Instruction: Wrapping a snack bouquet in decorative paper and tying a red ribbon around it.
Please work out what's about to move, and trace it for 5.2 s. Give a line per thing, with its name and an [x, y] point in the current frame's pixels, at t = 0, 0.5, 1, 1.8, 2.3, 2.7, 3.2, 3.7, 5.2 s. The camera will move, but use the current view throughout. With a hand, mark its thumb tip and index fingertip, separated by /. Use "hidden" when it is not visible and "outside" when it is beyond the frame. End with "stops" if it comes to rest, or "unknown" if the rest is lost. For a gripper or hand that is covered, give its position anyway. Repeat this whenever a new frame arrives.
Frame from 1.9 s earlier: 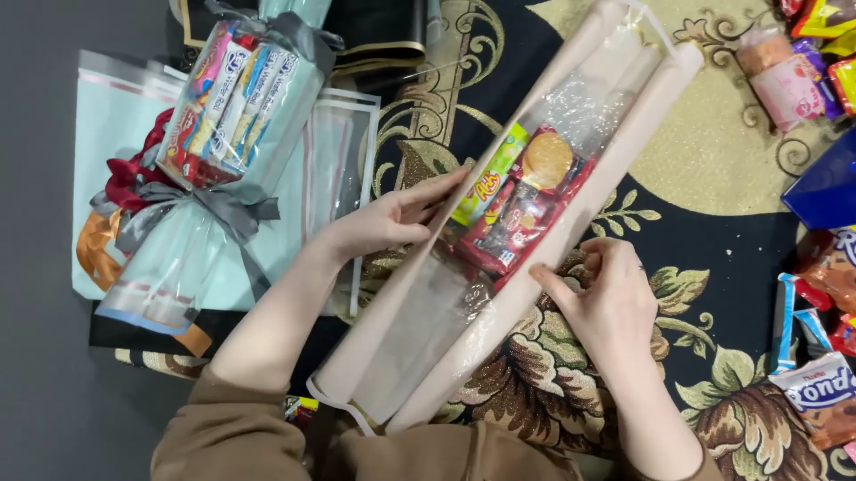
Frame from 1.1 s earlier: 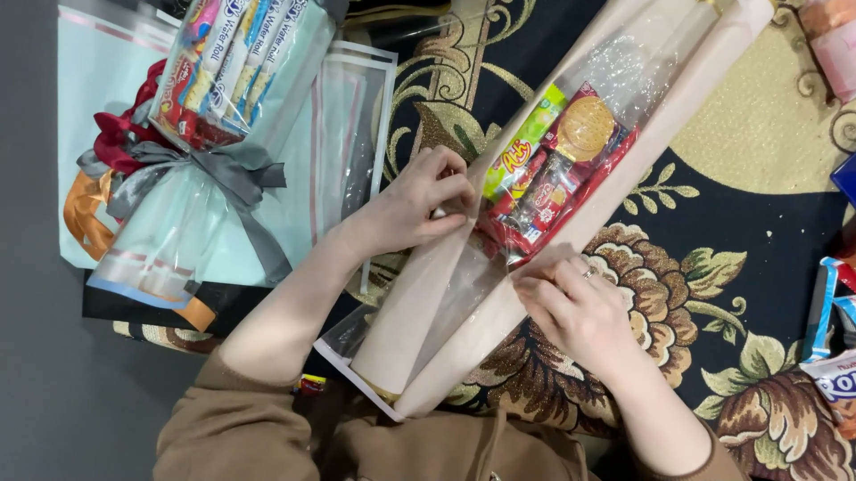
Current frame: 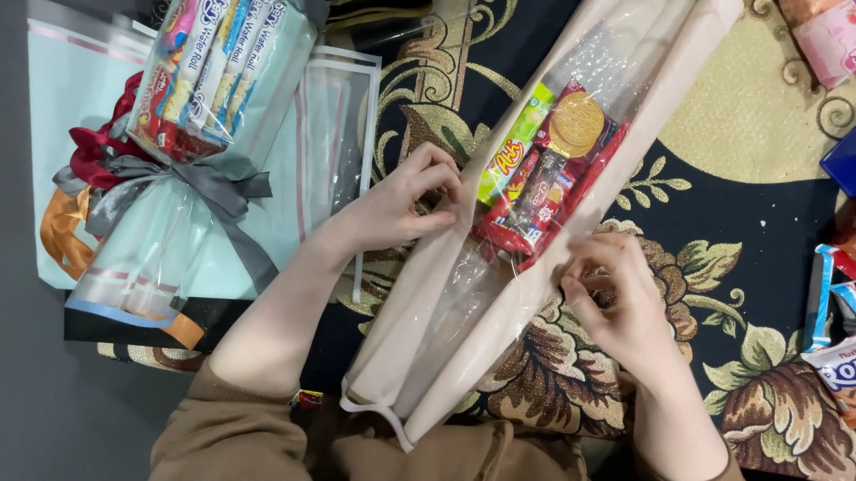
snack bouquet in pale pink wrap: [548, 180] [549, 185] [539, 190] [525, 198] [520, 194] [521, 197] [514, 196] [512, 194] [535, 161]
left hand: [457, 222]/[453, 206] [465, 220]/[487, 176] [463, 162]/[471, 135] [479, 156]/[484, 135] [467, 149]/[483, 137] [465, 152]/[486, 131] [459, 162]/[468, 139] [428, 254]/[429, 241] [444, 266]/[460, 236]
right hand: [570, 284]/[564, 249] [568, 285]/[576, 216] [558, 269]/[567, 220] [608, 192]/[611, 167] [604, 204]/[598, 180] [600, 197]/[594, 178] [577, 221]/[627, 170] [514, 320]/[511, 322] [519, 271]/[477, 249]

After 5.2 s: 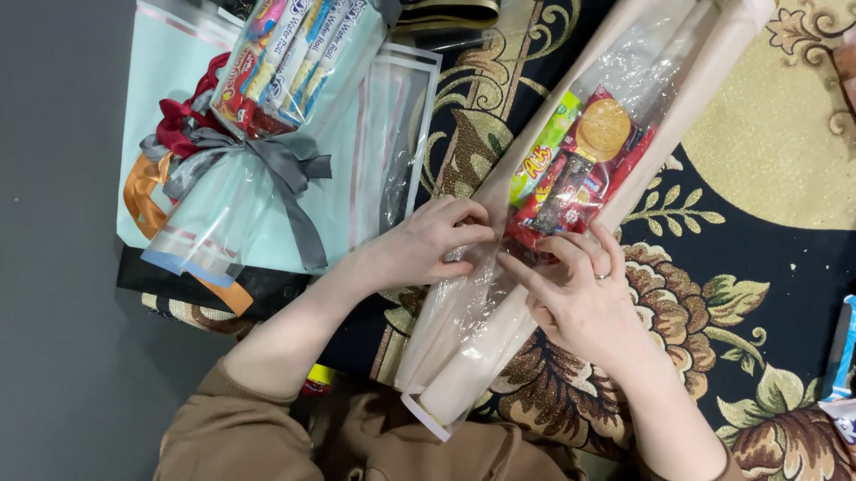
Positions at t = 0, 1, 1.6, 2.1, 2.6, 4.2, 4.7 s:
snack bouquet in pale pink wrap: [572, 180] [567, 182] [572, 185] [573, 184] [575, 185] [591, 175] [591, 175]
red satin ribbon: [181, 120] [201, 94] [173, 118] [148, 120] [181, 16] [679, 228] [697, 224]
mint snack bouquet with grey bows: [288, 73] [288, 73] [288, 73] [288, 73] [288, 73] [373, 75] [286, 54]
left hand: [472, 268]/[492, 241] [169, 144]/[175, 124] [119, 47]/[125, 54] [98, 43]/[106, 55] outside [396, 159]/[361, 45] [292, 131]/[206, 47]
right hand: [543, 280]/[508, 253] [523, 284]/[503, 265] [524, 282]/[502, 265] [526, 284]/[505, 264] [527, 279]/[501, 266] outside unknown

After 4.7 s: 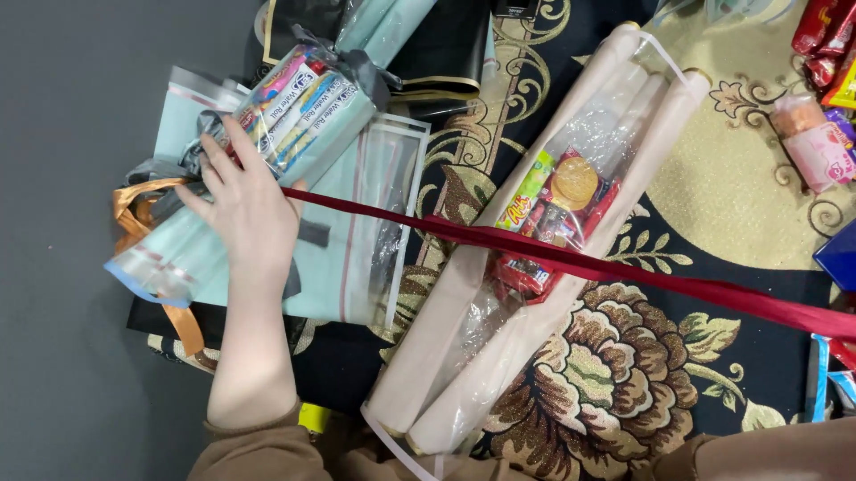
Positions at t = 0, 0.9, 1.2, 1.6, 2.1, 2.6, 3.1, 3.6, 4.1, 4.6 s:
red satin ribbon: [651, 269] [676, 262] [671, 246] [679, 264] [688, 247] [688, 267] [682, 275] [698, 293] [704, 281] [683, 270]
mint snack bouquet with grey bows: [297, 123] [331, 148] stops
left hand: [298, 187]/[230, 121] [651, 271]/[665, 230] [646, 237]/[646, 195] [666, 249]/[670, 243] [678, 253]/[692, 245] [670, 267]/[678, 274] [666, 267]/[670, 279] [691, 293]/[676, 293] [692, 286]/[669, 296] [657, 269]/[652, 281]

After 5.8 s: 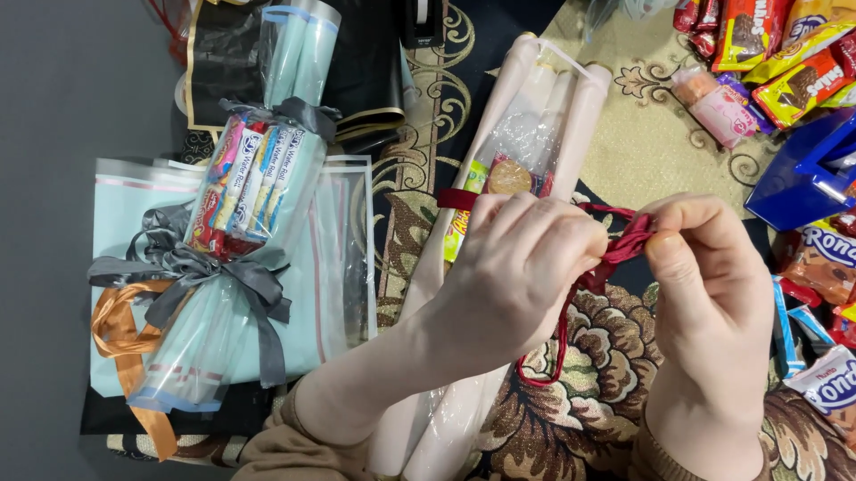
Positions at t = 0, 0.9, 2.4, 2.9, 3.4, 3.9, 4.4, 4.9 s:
red satin ribbon: [618, 251] [596, 255] [594, 168] [607, 224] [505, 233] [531, 244] [562, 203] [545, 206]
red satin ribbon: hidden hidden hidden [630, 305] [748, 281] [585, 193] stops
left hand: [591, 243]/[592, 246] [560, 216]/[569, 204] [375, 113]/[377, 94] [600, 264]/[604, 233] [443, 140]/[454, 141] [519, 210]/[522, 235] [414, 185]/[422, 173] [502, 192]/[519, 154]
right hand: [654, 237]/[655, 232] [682, 226]/[643, 209] unknown

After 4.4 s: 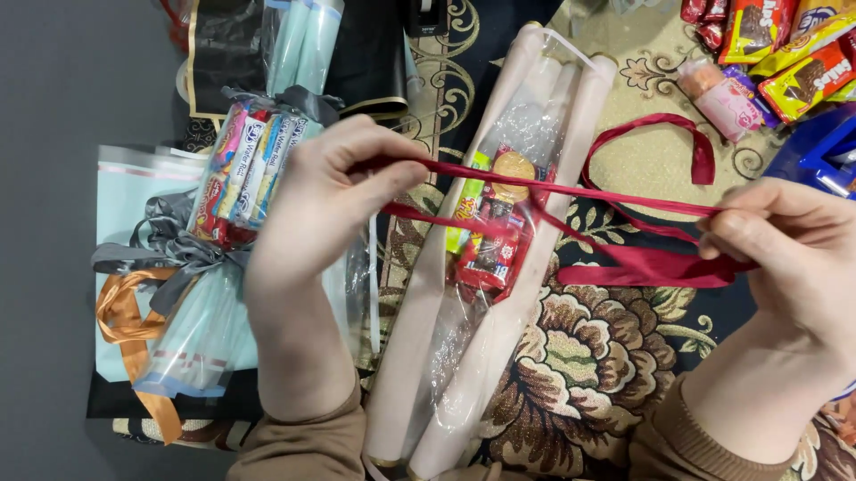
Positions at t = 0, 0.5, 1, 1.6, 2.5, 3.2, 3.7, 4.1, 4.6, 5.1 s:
red satin ribbon: [568, 191] [550, 194] [568, 219] [587, 211] [573, 212] [581, 199] [601, 180] [623, 174] [592, 171] [510, 280]
left hand: [420, 171]/[429, 159] [509, 179]/[526, 141] [545, 217]/[557, 215] [563, 205]/[550, 216] [572, 218]/[557, 217] [484, 194]/[489, 208] [437, 165]/[455, 169] [398, 153]/[406, 152] [372, 142]/[380, 147] [473, 281]/[479, 284]
right hand: [718, 217]/[712, 219] [602, 210]/[605, 216] [583, 226]/[583, 217] [618, 199]/[619, 207] [587, 210]/[594, 217] [679, 190]/[684, 198] [761, 176]/[768, 188] [833, 182]/[849, 180] [822, 193]/[820, 191] [557, 304]/[511, 268]

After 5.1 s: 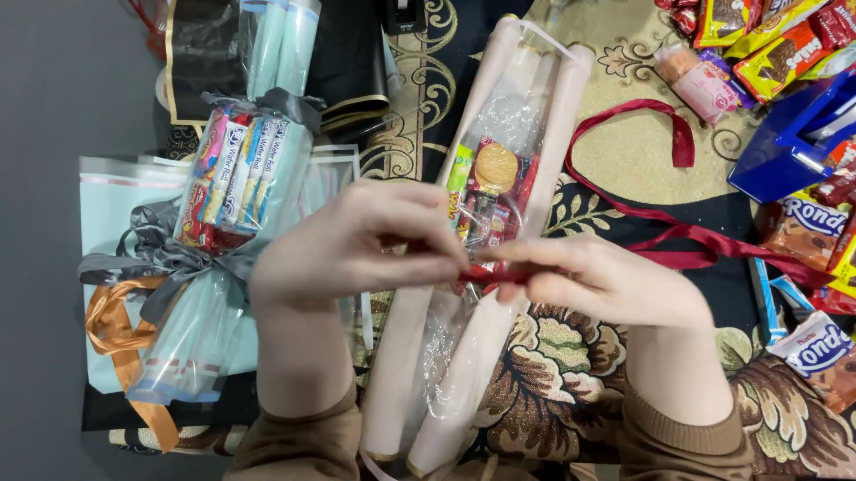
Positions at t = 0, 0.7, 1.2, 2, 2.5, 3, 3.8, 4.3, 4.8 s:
snack bouquet in pale pink wrap: [481, 224] [482, 224] [509, 207] [755, 146] [805, 190] [627, 177] [554, 237] [557, 248] [557, 248]
red satin ribbon: [495, 275] [512, 368] [512, 368] [491, 388] [465, 369] [379, 245] [459, 280] [476, 265] [477, 267]
left hand: [450, 277]/[457, 280] [456, 201]/[431, 201] [472, 199]/[463, 185] [486, 256]/[444, 223] [556, 373]/[572, 337] [556, 219]/[565, 207] [455, 281]/[445, 280] [481, 246]/[483, 252] [462, 256]/[460, 257]
right hand: [537, 295]/[493, 262] [525, 214]/[546, 213] [546, 220]/[561, 169] [812, 173]/[810, 137] outside/[835, 115] [680, 173]/[634, 156] [603, 236]/[601, 234] [605, 317]/[606, 315] [619, 363]/[613, 355]

